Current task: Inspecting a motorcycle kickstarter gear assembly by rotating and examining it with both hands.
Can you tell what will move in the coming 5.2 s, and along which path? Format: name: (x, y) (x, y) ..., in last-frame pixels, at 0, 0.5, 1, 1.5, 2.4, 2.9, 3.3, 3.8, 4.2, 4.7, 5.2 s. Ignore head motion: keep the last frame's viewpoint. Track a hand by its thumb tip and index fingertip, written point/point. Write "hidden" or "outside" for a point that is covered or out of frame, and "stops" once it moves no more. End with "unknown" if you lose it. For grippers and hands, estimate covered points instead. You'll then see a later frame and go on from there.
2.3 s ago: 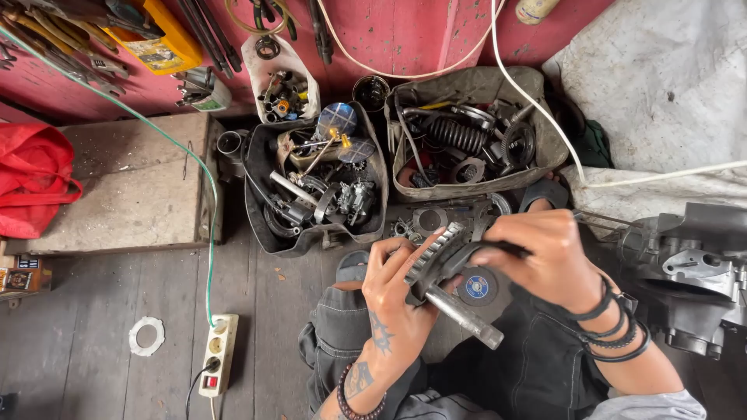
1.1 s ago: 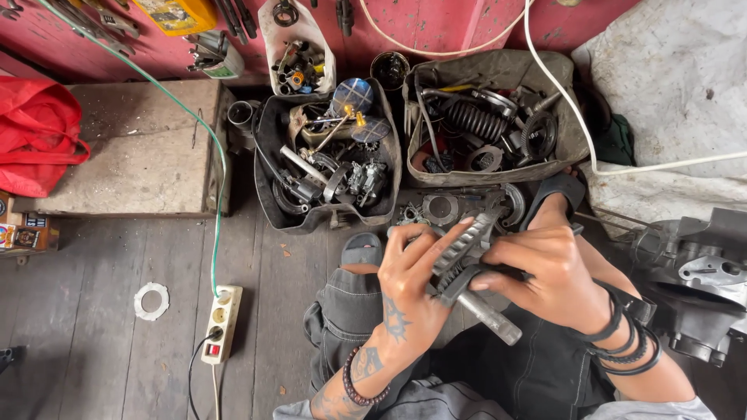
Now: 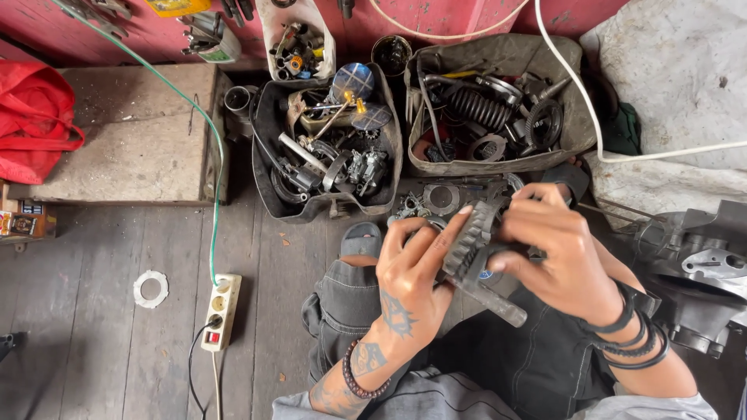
metal kickstarter gear with shaft: (467, 271) (465, 264) (454, 272) (450, 277) (460, 273) (453, 270) (459, 276) (460, 278) (449, 284) (450, 306) (454, 296)
black-handled wire brush: (516, 243) (519, 228) (521, 231) (563, 217) (514, 236) (517, 216) (521, 223) (554, 225) (537, 238) (533, 242) (534, 246)
left hand: (457, 261)/(468, 206) (473, 257)/(468, 207) (490, 264)/(469, 217) (493, 267)/(468, 219) (486, 262)/(468, 212) (486, 262)/(463, 212) (488, 266)/(469, 216) (507, 322)/(472, 280) (487, 309)/(469, 268) (490, 317)/(446, 277) (494, 305)/(444, 266)
right hand: (480, 269)/(510, 253) (489, 251)/(515, 235) (511, 231)/(506, 225) (555, 224)/(565, 208) (496, 248)/(522, 251) (506, 227)/(536, 239) (515, 241)/(536, 246) (558, 214)/(539, 218) (530, 223)/(530, 239) (523, 223)/(530, 243) (530, 227)/(532, 247)

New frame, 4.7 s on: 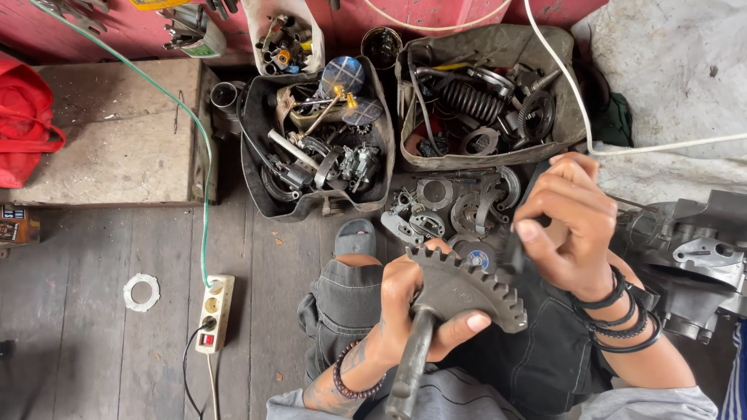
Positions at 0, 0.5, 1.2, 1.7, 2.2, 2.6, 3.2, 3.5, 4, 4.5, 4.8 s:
metal kickstarter gear with shaft: (444, 303) (448, 293) (445, 301) (443, 294) (447, 293) (453, 299) (457, 298) (450, 293) (457, 281) (460, 277) (459, 258)
black-handled wire brush: (525, 236) (527, 240) (534, 263) (536, 254) (545, 239) (537, 236) (540, 250) (529, 261) (582, 200) (534, 212) (537, 228)
left hand: (484, 313)/(439, 275) (488, 301)/(438, 263) (489, 308)/(454, 289) (482, 293)/(428, 264) (489, 296)/(447, 276) (494, 299)/(456, 285) (499, 294)/(454, 270) (485, 284)/(451, 277) (491, 266)/(466, 256) (491, 267)/(461, 252) (490, 276)/(456, 225)
right hand: (516, 217)/(523, 236) (522, 221)/(524, 241) (547, 284)/(517, 254) (534, 260)/(526, 250) (539, 217)/(548, 238) (531, 224)/(541, 241) (528, 238)/(535, 249) (500, 271)/(518, 251) (529, 209)/(554, 206) (541, 277)/(514, 219) (493, 237)/(501, 229)

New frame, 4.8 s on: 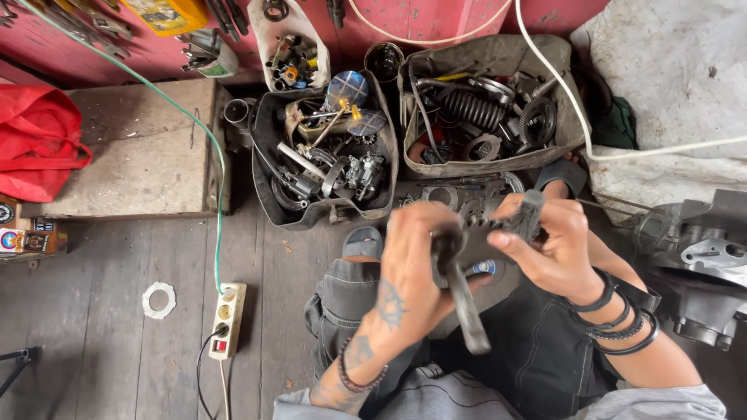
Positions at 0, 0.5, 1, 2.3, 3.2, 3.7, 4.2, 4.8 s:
metal kickstarter gear with shaft: (455, 257) (471, 202) (468, 212) (497, 222) (478, 281) (450, 269) stops
black-handled wire brush: (531, 228) (536, 181) (526, 192) (582, 194) (538, 244) (517, 234) (488, 262) (490, 270)
left hand: (485, 273)/(450, 223) outside outside/(607, 411) outside (522, 324)/(481, 222) (472, 257)/(450, 210) (466, 260)/(441, 205) (470, 261)/(448, 208)
right hand: (489, 237)/(496, 229) (498, 180)/(505, 196) (486, 196)/(494, 196) (537, 197)/(539, 201) (490, 249)/(492, 225) (491, 234)/(511, 223) (464, 270)/(485, 256) (455, 279)/(479, 270)

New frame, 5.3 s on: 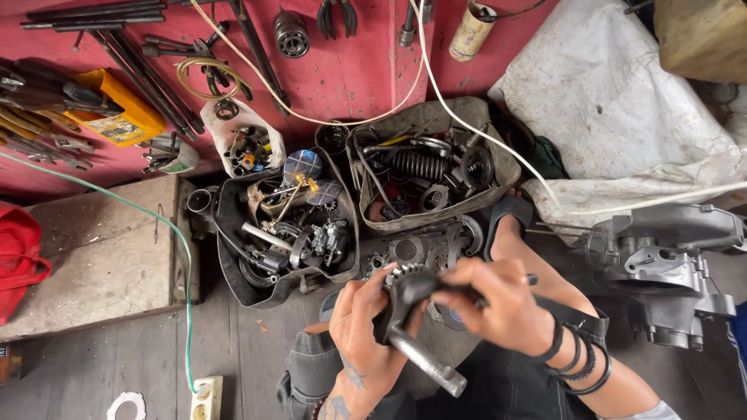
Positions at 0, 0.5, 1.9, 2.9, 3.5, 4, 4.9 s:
black-handled wire brush: (455, 289) (441, 300) (453, 297) (479, 266) (473, 268) (447, 312) (456, 287)
left hand: (423, 298)/(390, 262) (415, 310)/(383, 262) (435, 309)/(396, 260) (454, 328)/(414, 275) (364, 290)/(422, 280) (395, 273)/(429, 291) (388, 295)/(421, 286)
right hand: (433, 295)/(447, 284) (418, 309)/(434, 299) (430, 294)/(443, 287) (443, 293)/(454, 272) (467, 269)/(452, 254) (435, 329)/(445, 315) (430, 302)/(441, 289)

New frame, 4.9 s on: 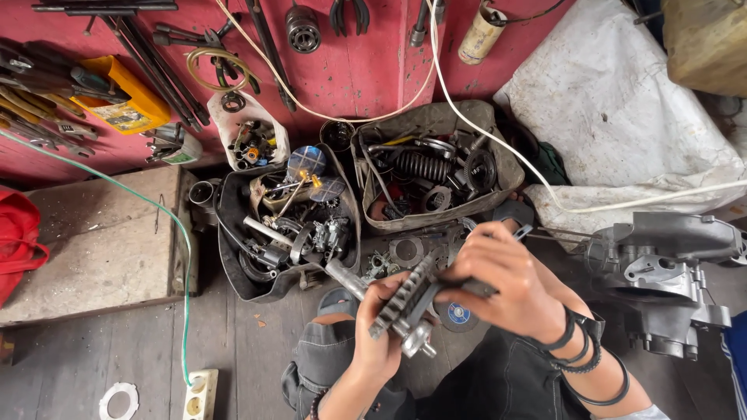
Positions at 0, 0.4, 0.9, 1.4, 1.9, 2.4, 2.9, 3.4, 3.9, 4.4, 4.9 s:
metal kickstarter gear with shaft: (397, 306) (398, 309) (396, 318) (401, 325) (396, 323) (394, 327) (396, 325) (404, 323) (405, 321) (383, 315) (400, 294)
black-handled wire brush: (461, 283) (465, 284) (453, 302) (448, 324) (460, 298) (457, 302) (457, 308) (442, 330) (451, 317) (459, 273) (443, 295)
left hand: (391, 290)/(424, 282) (393, 294)/(416, 302) (431, 317)/(395, 314) (446, 337)/(403, 313) (391, 308)/(406, 310) (406, 312)/(395, 322) (427, 324)/(396, 308) (409, 312)/(401, 299) (392, 303)/(421, 301) (377, 295)/(401, 286) (393, 281)/(419, 266)
right hand: (434, 297)/(446, 285) (436, 301)/(454, 284) (420, 318)/(450, 306) (420, 341)/(442, 320) (434, 312)/(454, 291) (430, 319)/(447, 299) (427, 324)/(444, 305) (417, 341)/(432, 319) (420, 332)/(441, 313) (438, 286)/(447, 271) (424, 298)/(440, 292)

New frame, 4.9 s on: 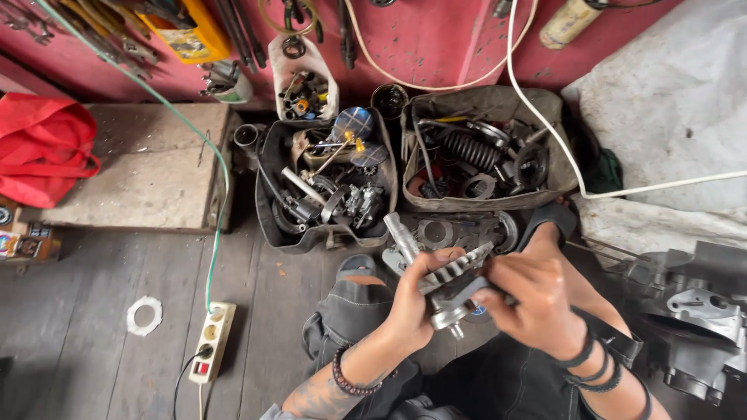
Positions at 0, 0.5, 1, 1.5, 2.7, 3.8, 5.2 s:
metal kickstarter gear with shaft: (440, 276) (436, 271) (451, 274) (455, 275) (455, 277) (461, 259) (451, 288)
black-handled wire brush: (493, 286) (508, 288) (513, 284) (502, 286) (503, 300) (539, 260) (500, 272)
left hand: (436, 262)/(464, 253) (437, 248)/(459, 265) (448, 262)/(461, 270) (457, 256)/(460, 277) (453, 269)/(461, 286) (465, 279)/(453, 254) (450, 282)/(445, 258)
right hand: (473, 285)/(488, 282) (489, 293)/(492, 280) (490, 292)/(507, 280) (477, 296)/(499, 285) (478, 304)/(492, 287) (503, 301)/(499, 241) (493, 281)/(499, 271)

